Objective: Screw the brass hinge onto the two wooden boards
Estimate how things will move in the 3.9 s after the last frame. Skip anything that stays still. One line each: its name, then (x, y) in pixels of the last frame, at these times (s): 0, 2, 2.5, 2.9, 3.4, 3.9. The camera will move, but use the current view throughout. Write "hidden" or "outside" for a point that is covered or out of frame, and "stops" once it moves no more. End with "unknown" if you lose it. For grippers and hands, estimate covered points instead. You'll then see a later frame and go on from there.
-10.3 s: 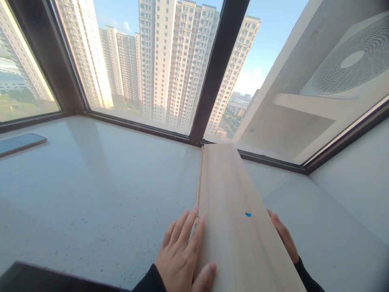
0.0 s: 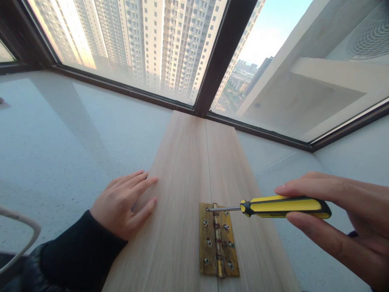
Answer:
yellow and black screwdriver: (274, 208) hidden hidden (256, 216) (261, 213) (262, 220)

